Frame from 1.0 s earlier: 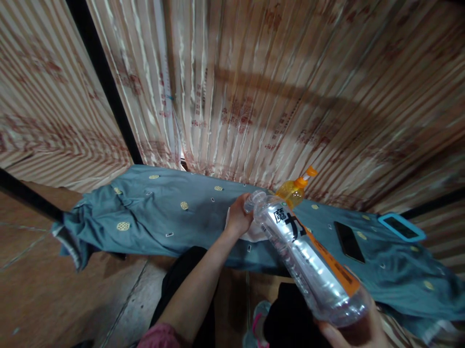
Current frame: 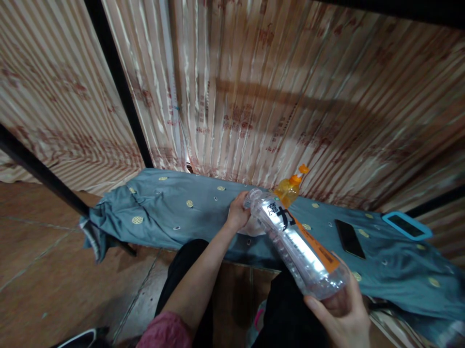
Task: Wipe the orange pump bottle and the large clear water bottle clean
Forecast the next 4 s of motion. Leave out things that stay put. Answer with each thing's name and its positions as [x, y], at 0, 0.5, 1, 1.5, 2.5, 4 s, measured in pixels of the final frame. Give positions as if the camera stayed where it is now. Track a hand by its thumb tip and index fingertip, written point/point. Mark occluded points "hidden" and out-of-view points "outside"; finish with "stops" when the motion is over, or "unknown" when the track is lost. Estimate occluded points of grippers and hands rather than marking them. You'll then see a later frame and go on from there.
right hand: [302, 283]/[331, 258] [305, 283]/[333, 260] [303, 287]/[332, 261] [302, 291]/[333, 264] [300, 293]/[332, 266] [298, 293]/[336, 265]

